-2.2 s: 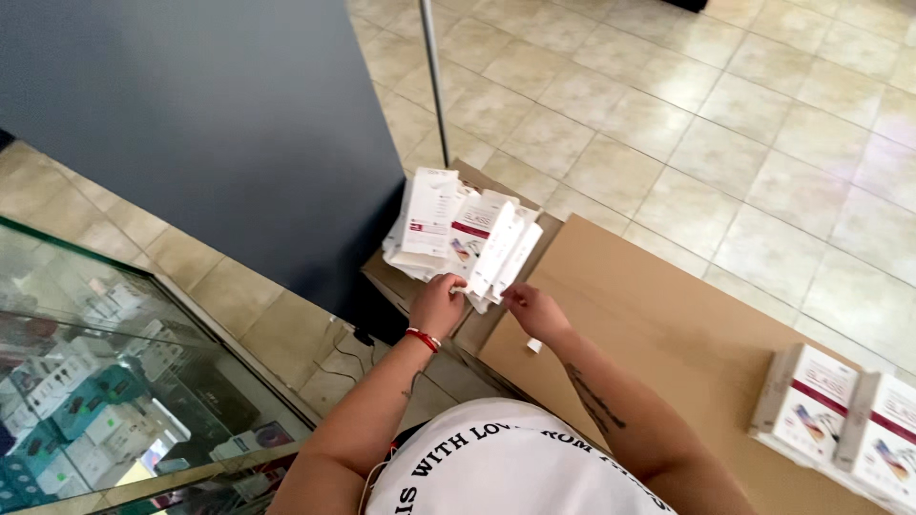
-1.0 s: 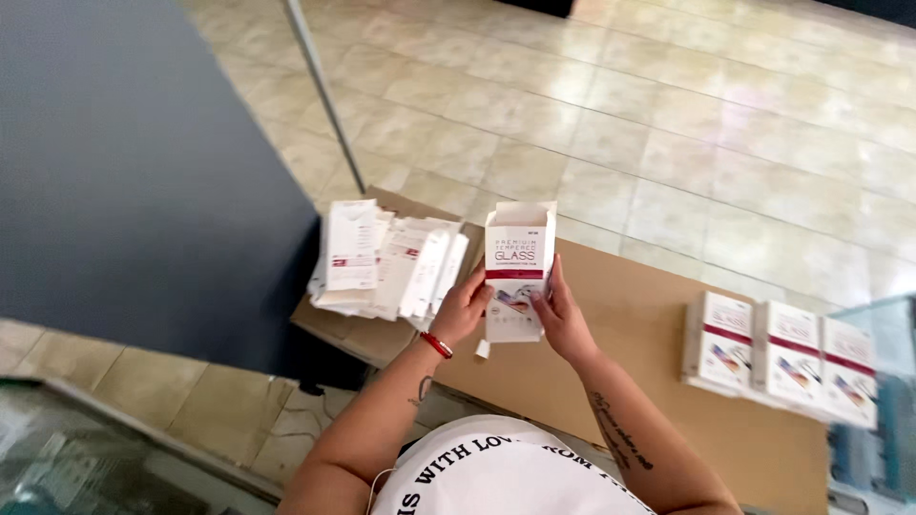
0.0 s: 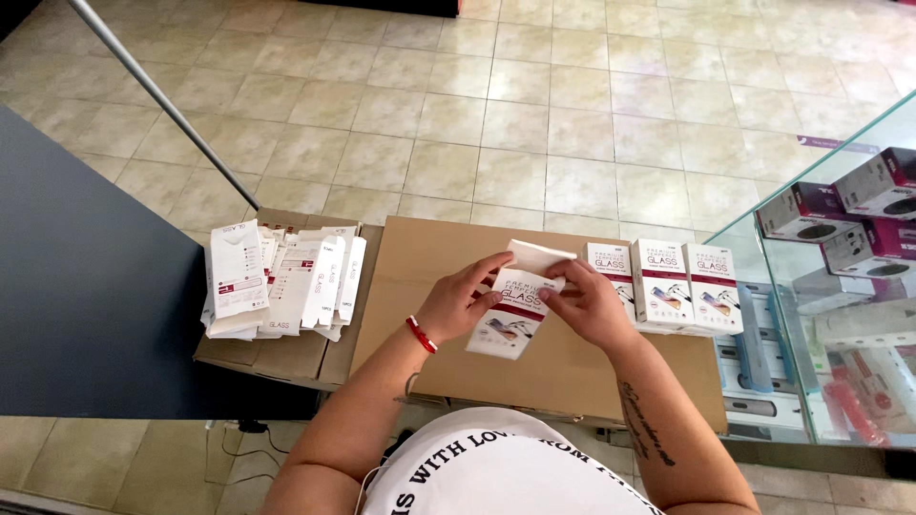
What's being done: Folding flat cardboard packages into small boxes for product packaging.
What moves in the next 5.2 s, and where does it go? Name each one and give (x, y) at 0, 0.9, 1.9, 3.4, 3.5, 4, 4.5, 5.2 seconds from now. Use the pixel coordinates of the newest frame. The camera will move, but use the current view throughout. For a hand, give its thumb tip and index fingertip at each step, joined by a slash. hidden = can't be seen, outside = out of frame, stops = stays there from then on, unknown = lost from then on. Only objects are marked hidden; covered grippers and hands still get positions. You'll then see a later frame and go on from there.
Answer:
white and maroon tempered glass box: (518, 300) (514, 298) (508, 298) (523, 290) (519, 262) (523, 276) stops
left hand: (500, 293)/(510, 254) (496, 290)/(505, 248) (498, 291)/(511, 251) (496, 248)/(490, 240) (485, 243)/(474, 237) (490, 248)/(487, 229) (479, 258)/(488, 226) (475, 252)/(489, 225)
right hand: (539, 297)/(545, 279) (550, 262)/(549, 254) (553, 263)/(549, 257) (521, 281)/(550, 235) (497, 308)/(551, 238) (523, 313)/(530, 247) (523, 317)/(523, 257) (521, 316)/(516, 254)

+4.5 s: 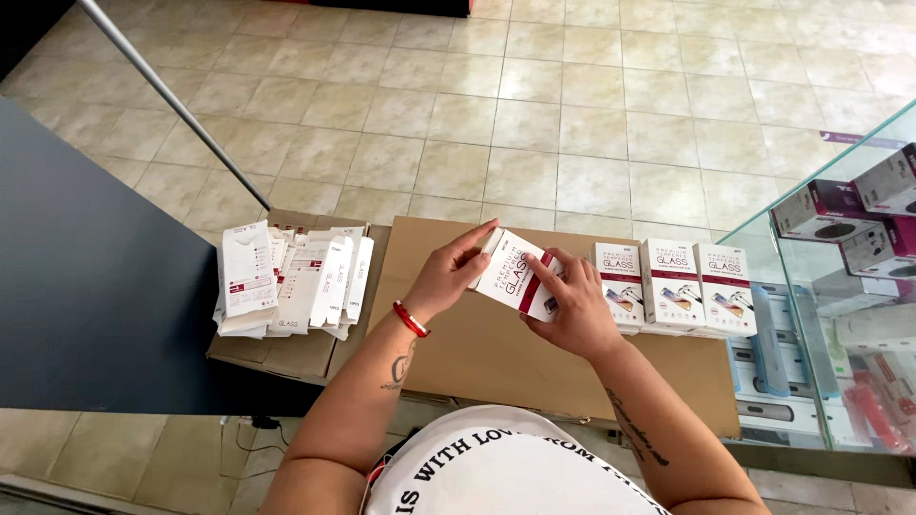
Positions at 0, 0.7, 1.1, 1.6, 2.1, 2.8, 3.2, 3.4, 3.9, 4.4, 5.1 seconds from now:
white and maroon tempered glass box: (525, 279) (521, 278) (520, 281) (520, 283) (507, 266) (527, 271) (517, 286) (513, 282) (508, 268) (509, 274) (510, 277)
left hand: (483, 258)/(492, 226) (477, 252)/(492, 225) (495, 262)/(491, 218) (501, 263)/(483, 216) (470, 257)/(466, 239) (481, 276)/(457, 235) (501, 275)/(505, 247) (498, 272)/(501, 253) (484, 264)/(490, 233) (488, 272)/(502, 242) (486, 269)/(508, 250)
right hand: (528, 317)/(527, 257) (525, 316)/(519, 254) (522, 319)/(512, 260) (522, 318)/(512, 263) (525, 295)/(530, 250) (532, 283)/(551, 266) (525, 292)/(531, 275) (547, 271)/(546, 246) (542, 261)/(530, 265) (527, 264)/(520, 268) (520, 280)/(517, 261)

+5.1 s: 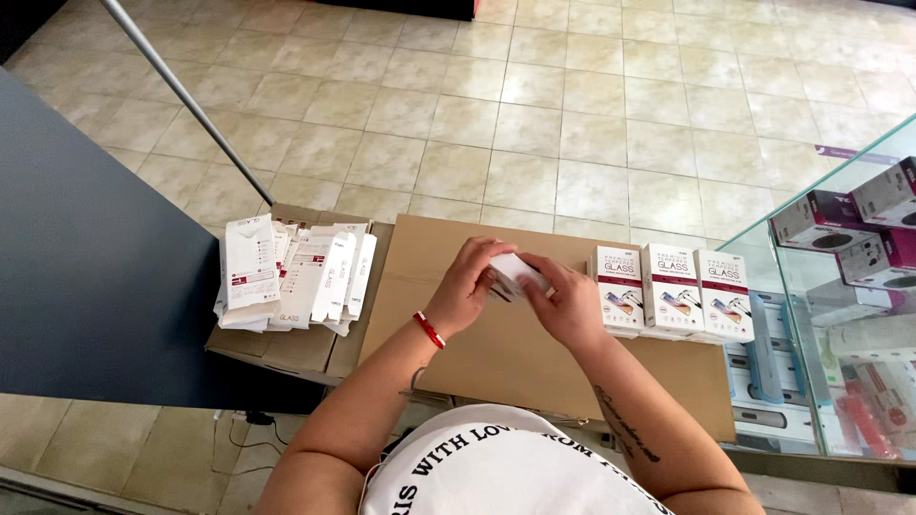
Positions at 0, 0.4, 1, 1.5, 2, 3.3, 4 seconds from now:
white and maroon tempered glass box: (515, 276) (513, 268) (527, 256) (523, 274) stops
left hand: (491, 268)/(514, 248) (491, 259)/(494, 228) (484, 258)/(484, 233) (473, 264)/(487, 243) (467, 260)/(484, 227) (473, 258)/(489, 230) (483, 286)/(486, 241)
right hand: (525, 280)/(522, 260) (517, 282)/(516, 252) (492, 308)/(512, 251) (518, 310)/(531, 235) (570, 258)/(568, 233) (570, 266)/(563, 249) (566, 264)/(558, 255)

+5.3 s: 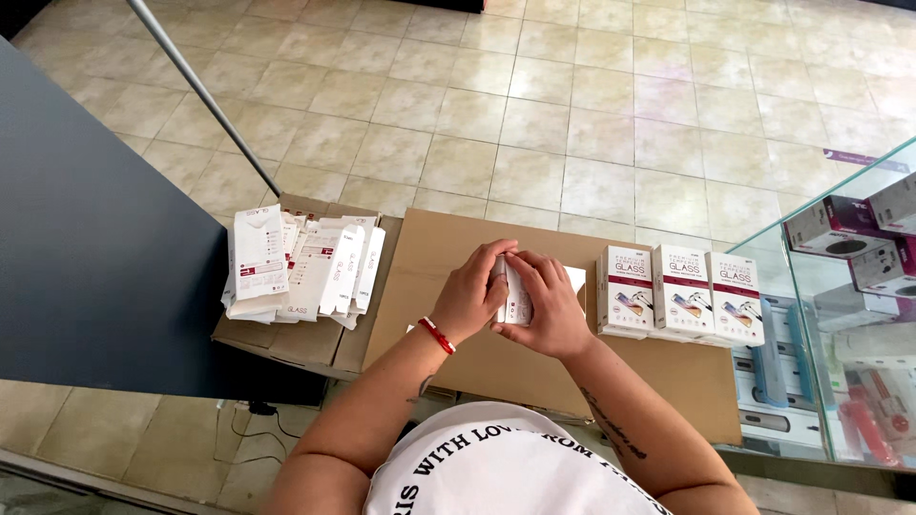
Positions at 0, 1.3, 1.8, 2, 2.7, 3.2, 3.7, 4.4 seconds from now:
white and maroon tempered glass box: (532, 290) (520, 292) (514, 266) (515, 268) (521, 258) (579, 277) (612, 282) (633, 280)
left hand: (500, 278)/(511, 244) (503, 278)/(506, 254) (473, 267)/(465, 241) (466, 266)/(451, 242) (490, 268)/(470, 230) (573, 342)/(585, 297) (601, 303)/(582, 282) (622, 297)/(608, 283)
right hand: (487, 329)/(506, 256) (481, 350)/(496, 262) (528, 282)/(533, 243) (572, 268)/(575, 245) (591, 276)/(594, 256) (596, 301)/(584, 294) (647, 339)/(656, 328) (660, 364)/(646, 356)

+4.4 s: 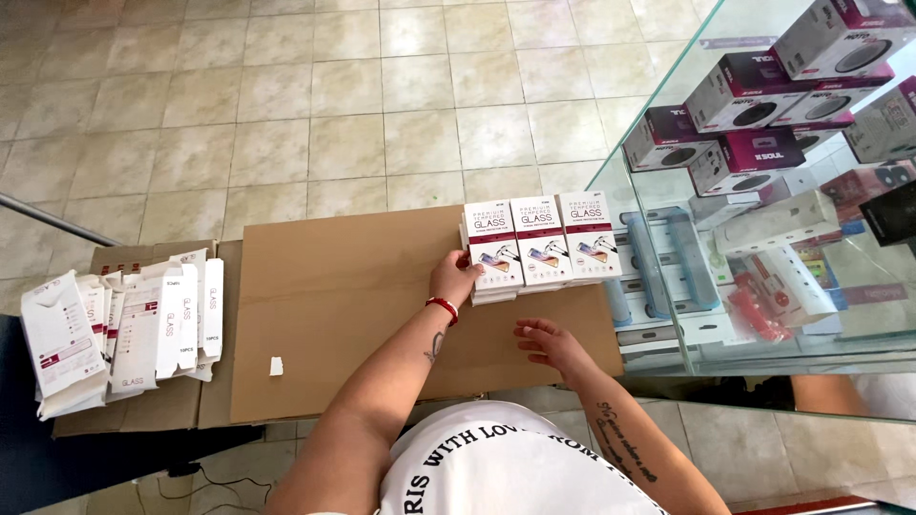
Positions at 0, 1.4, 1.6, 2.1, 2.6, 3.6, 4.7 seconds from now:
white and maroon tempered glass box: (62, 335) (62, 335) (59, 337) (49, 331) (170, 282) (358, 321) (350, 308)
left hand: (484, 268)/(471, 255) (89, 395)/(48, 384) (96, 383)/(53, 375) (91, 370)/(68, 360) (186, 324)/(147, 291) (346, 317)/(333, 265) (340, 318)/(332, 276)
right hand: (525, 329)/(517, 322) (150, 378)/(144, 350) (108, 372)/(132, 327) (126, 343)/(126, 323) (225, 347)/(218, 276) (389, 329)/(413, 264) (385, 286)/(379, 279)

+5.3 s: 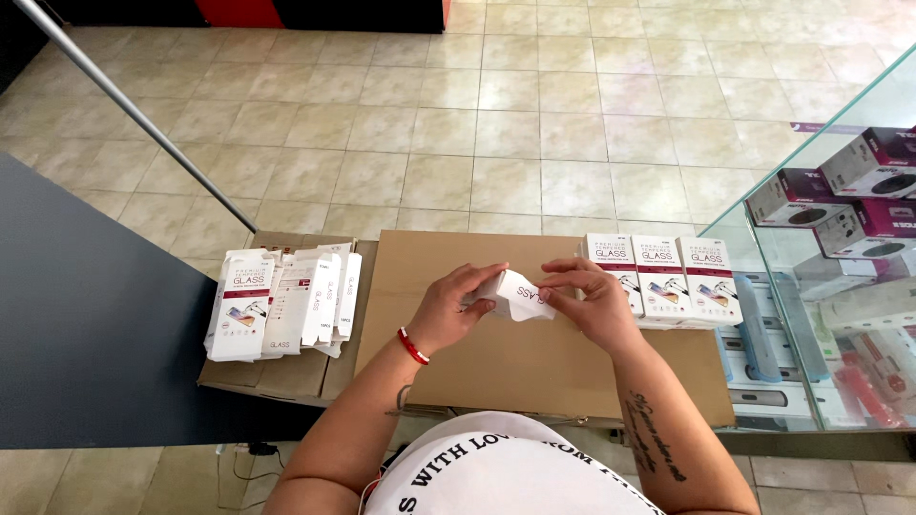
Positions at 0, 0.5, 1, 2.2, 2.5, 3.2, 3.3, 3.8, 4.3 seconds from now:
white and maroon tempered glass box: (517, 295) (513, 291) (516, 300) (509, 304) (502, 297) (497, 286) (498, 283) (507, 296) (487, 256)
left hand: (493, 302)/(505, 268) (494, 299)/(507, 264) (496, 306)/(511, 274) (495, 305)/(508, 268) (493, 297)/(495, 253) (481, 284)/(467, 234) (481, 283)/(468, 234) (502, 299)/(495, 277) (426, 263)/(411, 247)
right hand: (540, 297)/(538, 289) (533, 289)/(528, 279) (526, 299)/(519, 285) (533, 286)/(527, 286) (522, 305)/(528, 270) (521, 301)/(553, 242) (521, 302)/(550, 246) (504, 304)/(519, 255) (530, 282)/(580, 258)

